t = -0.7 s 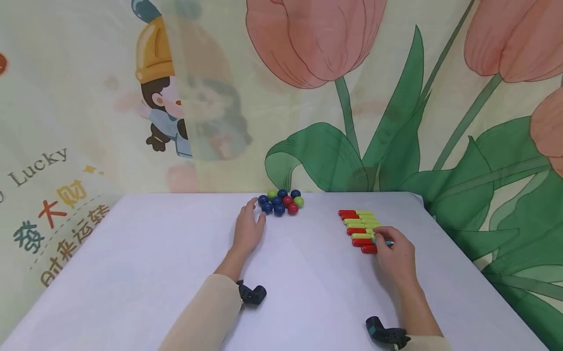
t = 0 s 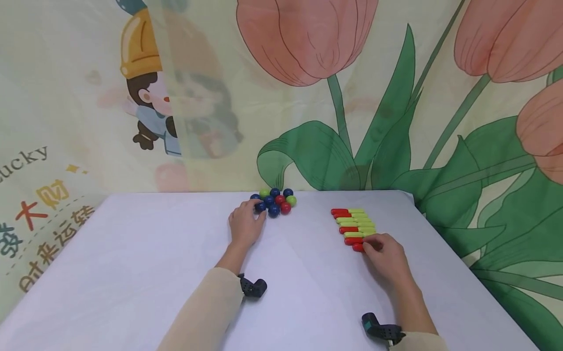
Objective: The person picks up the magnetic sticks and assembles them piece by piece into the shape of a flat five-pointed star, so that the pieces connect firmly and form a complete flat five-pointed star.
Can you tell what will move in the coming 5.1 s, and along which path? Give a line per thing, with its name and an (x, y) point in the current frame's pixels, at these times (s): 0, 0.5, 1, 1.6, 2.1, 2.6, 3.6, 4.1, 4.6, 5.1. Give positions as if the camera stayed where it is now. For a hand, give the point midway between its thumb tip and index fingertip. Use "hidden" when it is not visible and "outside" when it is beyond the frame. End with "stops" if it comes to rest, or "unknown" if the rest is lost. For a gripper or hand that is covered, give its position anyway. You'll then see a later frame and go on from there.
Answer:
dark blue magnetic ball: (260, 207) (258, 207) (256, 213) (255, 228) (264, 242) (267, 249) (273, 256) (274, 257) (278, 264) (279, 264)
red magnetic stick: (361, 248) (361, 248) (355, 244) (345, 245) (329, 245) (310, 245) (290, 257) (290, 256) (290, 255) (281, 249)
left hand: (261, 206) (258, 204) (257, 211) (257, 227) (264, 242) (267, 248) (274, 255) (274, 256) (279, 265) (280, 266)
right hand: (363, 245) (358, 252) (354, 249) (343, 249) (327, 249) (308, 248) (288, 259) (290, 258) (289, 254) (282, 250)

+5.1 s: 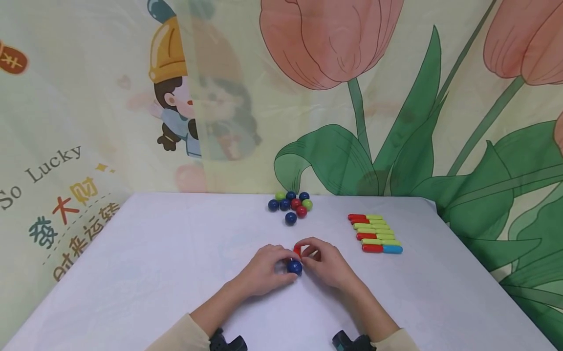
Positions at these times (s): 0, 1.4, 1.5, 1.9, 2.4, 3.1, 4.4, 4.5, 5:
dark blue magnetic ball: (295, 267) (286, 256) (286, 255) (283, 253) (283, 253) (284, 253) (282, 252) stops
red magnetic stick: (297, 253) (280, 240) (280, 239) (277, 238) (277, 237) stops
red magnetic stick: (372, 249) hidden hidden (371, 248) (372, 251) (355, 242) (298, 252) stops
left hand: (296, 269) (287, 257) (286, 256) (284, 255) stops
right hand: (298, 254) (339, 240) (348, 240) (371, 249) (370, 254) (352, 247) (295, 256) (295, 256) (297, 242)

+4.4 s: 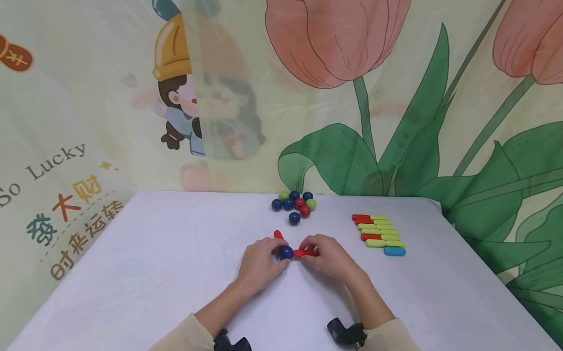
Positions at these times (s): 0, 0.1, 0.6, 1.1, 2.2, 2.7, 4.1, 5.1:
dark blue magnetic ball: (286, 253) (286, 253) (284, 251) (280, 249) (280, 249) (280, 249) (282, 237) (282, 238)
red magnetic stick: (279, 237) (279, 237) (277, 235) (272, 233) (272, 233) (272, 233) (276, 223) (276, 224)
red magnetic stick: (303, 253) (302, 253) (300, 252) (297, 250) (297, 249) (297, 250) (299, 239) (299, 239)
dark blue magnetic ball: (294, 218) (294, 218) (294, 218) (294, 218) (301, 220) (307, 222) (323, 232) (315, 239)
left hand: (287, 254) (287, 254) (285, 252) (281, 250) (281, 251) (281, 251) (283, 238) (282, 239)
right hand: (299, 256) (299, 256) (301, 242) (299, 222) (298, 220) (305, 221) (320, 232) (316, 236)

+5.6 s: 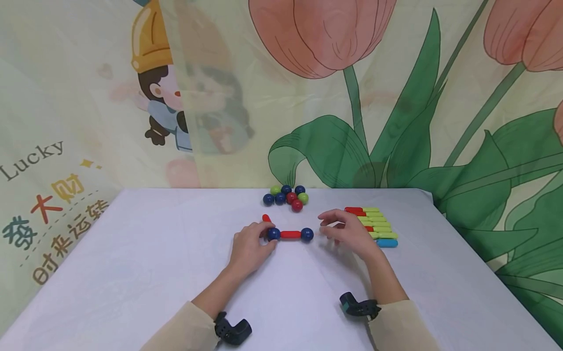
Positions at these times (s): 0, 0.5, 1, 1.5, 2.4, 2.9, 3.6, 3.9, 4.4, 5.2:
light blue magnetic stick: (387, 243) (387, 243) (387, 243) (387, 243) (385, 243) (385, 244) (366, 226) (349, 220) (335, 218) (317, 217)
right hand: (319, 224) (343, 219) (367, 222) (385, 232) (389, 245) (388, 248) (366, 226) (351, 221) (337, 218) (319, 211)

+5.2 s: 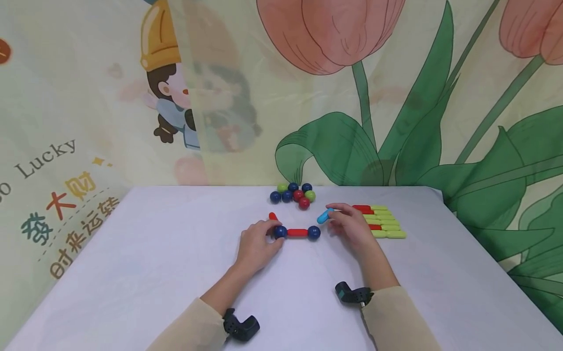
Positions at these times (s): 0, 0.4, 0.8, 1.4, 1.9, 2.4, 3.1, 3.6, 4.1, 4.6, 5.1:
red magnetic stick: (274, 217) (273, 217) (273, 217) (276, 217) (279, 218) (281, 221) stops
red magnetic stick: (297, 233) (297, 232) (297, 233) (294, 236) (288, 241) (282, 242) (281, 242) (277, 241) stops
dark blue magnetic ball: (314, 232) (314, 232) (314, 233) (311, 239) (302, 250) (292, 256) (289, 257) (282, 256) (276, 257) stops
light blue magnetic stick: (325, 215) (322, 219) (321, 220) (322, 231) (318, 246) (310, 255) (307, 257) (301, 260) (294, 263) stops
red magnetic ball: (304, 203) (304, 203) (304, 203) (304, 203) (304, 203) (304, 203) (304, 203) (304, 203) (307, 206) (305, 212) (300, 215)
left hand: (281, 233) (281, 232) (281, 233) (279, 231) (277, 227) (273, 225) stops
right hand: (327, 209) (323, 211) (323, 214) (323, 224) (320, 241) (314, 253) (312, 216) (308, 206) (309, 207) (303, 212) (298, 214)

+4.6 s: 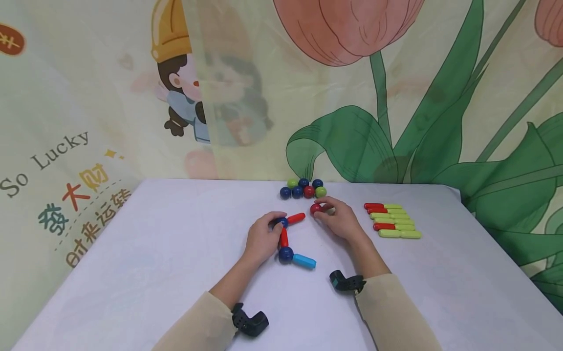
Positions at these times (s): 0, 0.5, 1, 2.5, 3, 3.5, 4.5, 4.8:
right hand: (314, 209) (309, 211) (309, 213) (346, 210) (370, 216) (385, 231) (384, 241) (386, 241)

